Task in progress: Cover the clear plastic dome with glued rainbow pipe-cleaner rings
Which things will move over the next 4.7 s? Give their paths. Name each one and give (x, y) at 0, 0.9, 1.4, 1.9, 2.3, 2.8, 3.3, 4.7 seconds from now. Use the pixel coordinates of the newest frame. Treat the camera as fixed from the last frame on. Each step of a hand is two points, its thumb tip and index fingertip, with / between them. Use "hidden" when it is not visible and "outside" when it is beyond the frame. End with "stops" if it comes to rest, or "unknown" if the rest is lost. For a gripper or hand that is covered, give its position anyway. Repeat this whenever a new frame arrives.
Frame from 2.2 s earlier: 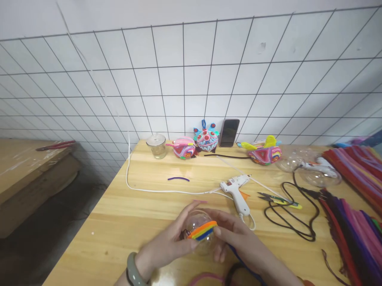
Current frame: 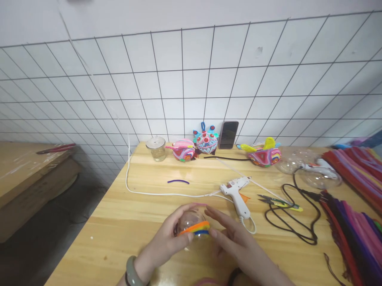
clear plastic dome with rainbow rings: (193, 227) (186, 219) (187, 219) (192, 223) (184, 215) (177, 210) (182, 217) (169, 205)
blue pipe cleaner: (203, 233) (213, 227) (225, 189) (226, 196) (214, 185) (198, 173) (247, 214) (198, 250)
left hand: (198, 235)/(201, 207) (191, 229)/(190, 201) (179, 210)/(187, 200) (196, 224)/(196, 205) (177, 207)/(182, 198) (168, 201)/(177, 195) (185, 222)/(184, 196) (171, 208)/(166, 187)
right hand: (208, 227)/(204, 209) (217, 218)/(212, 221) (216, 228)/(209, 219) (203, 219)/(201, 222) (212, 274)/(211, 283) (236, 210)/(235, 201) (212, 216)/(203, 218) (246, 203)/(245, 192)

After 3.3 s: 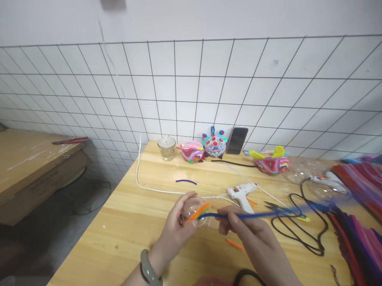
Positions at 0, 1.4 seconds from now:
clear plastic dome with rainbow rings: (195, 214) (182, 201)
blue pipe cleaner: (260, 214) (210, 245)
left hand: (199, 218)/(196, 194) (185, 204)/(178, 184)
right hand: (226, 214)/(216, 216) (252, 208)/(251, 198)

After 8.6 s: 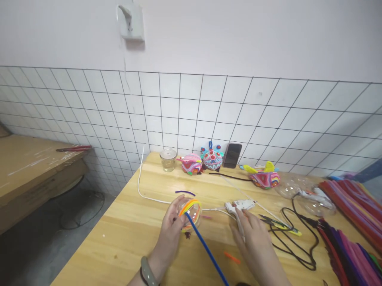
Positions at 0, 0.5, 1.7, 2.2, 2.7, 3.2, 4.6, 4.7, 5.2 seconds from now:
clear plastic dome with rainbow rings: (189, 212) (190, 214) (193, 217) (194, 217) (194, 217) (193, 218) (199, 221) stops
blue pipe cleaner: (207, 249) (248, 241) (264, 210) (261, 207) (259, 207) (253, 201) (242, 198) stops
left hand: (185, 211)/(184, 196) (189, 214)/(186, 198) (195, 221)/(191, 201) (194, 222)/(191, 201) (195, 223)/(190, 201) (194, 222)/(191, 201) (193, 213)/(194, 203) (197, 217)/(194, 204) (194, 215)/(196, 203)
right hand: (232, 225)/(231, 211) (202, 222)/(198, 219) (206, 210)/(205, 215) (205, 210)/(205, 215) (205, 210)/(204, 214) (205, 209)/(203, 214) (204, 207)/(201, 210) stops

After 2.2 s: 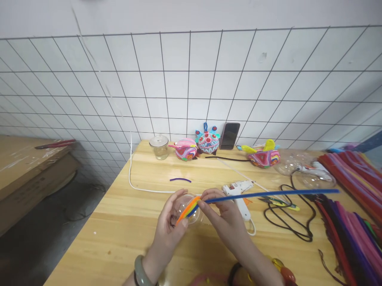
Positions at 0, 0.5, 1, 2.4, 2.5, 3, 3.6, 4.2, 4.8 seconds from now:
blue pipe cleaner: (264, 194) (261, 193) (253, 188) (241, 184) (240, 184) (241, 183) (240, 182) (237, 181) (245, 186)
left hand: (188, 215)/(184, 192) (189, 216)/(184, 192) (188, 215)/(184, 192) (187, 206)/(188, 193) (191, 209)/(189, 194) (187, 207)/(191, 192) (188, 205)/(189, 189) (193, 214)/(190, 191) (194, 213)/(192, 195)
right hand: (199, 201)/(200, 206) (200, 201)/(199, 205) (199, 200)/(198, 204) (199, 198)/(196, 199) (197, 200)/(195, 200) (198, 200)/(195, 199) (197, 202)/(195, 201) (198, 203)/(194, 201) (193, 209)/(190, 209)

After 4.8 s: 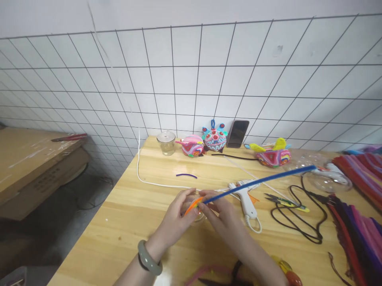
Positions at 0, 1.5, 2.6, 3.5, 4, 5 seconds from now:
clear plastic dome with rainbow rings: (196, 208) (187, 204) (189, 203) (193, 205) (193, 207) (196, 205)
blue pipe cleaner: (254, 183) (189, 173) (278, 218) (255, 205) (246, 201) (195, 175)
left hand: (201, 206)/(198, 190) (182, 192)/(189, 191) (193, 205)/(188, 185) (190, 196)/(190, 187) (187, 195)/(193, 193) (189, 196)/(192, 197)
right hand: (200, 203)/(196, 203) (198, 204)/(195, 198) (207, 205)/(208, 206) (214, 196)/(211, 198) (216, 191)/(211, 191) (192, 215)/(199, 187)

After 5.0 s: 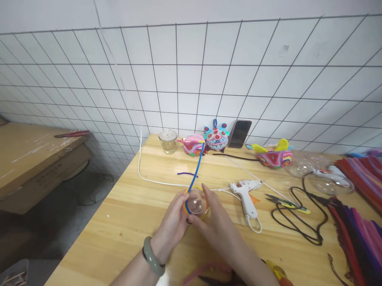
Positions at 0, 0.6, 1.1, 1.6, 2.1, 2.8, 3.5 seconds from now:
clear plastic dome with rainbow rings: (197, 203) (198, 206) (188, 195) (190, 196) (198, 203) (204, 207) (202, 203)
blue pipe cleaner: (196, 174) (198, 172) (180, 170) (197, 163) (247, 188) (232, 244) (254, 208)
white hot glue gun: (245, 195) (245, 195) (245, 195) (246, 191) (247, 190) (252, 193) (252, 189)
left hand: (191, 194)/(194, 195) (194, 196)/(195, 200) (180, 187)/(189, 187) (186, 190)/(184, 183) (199, 211)/(196, 189) (202, 219)/(206, 193) (199, 215)/(202, 192)
right hand: (193, 214)/(200, 186) (195, 211)/(198, 187) (223, 188)/(228, 172) (247, 200)/(253, 190) (242, 199)/(247, 187) (226, 246)/(220, 236) (245, 205)/(238, 197)

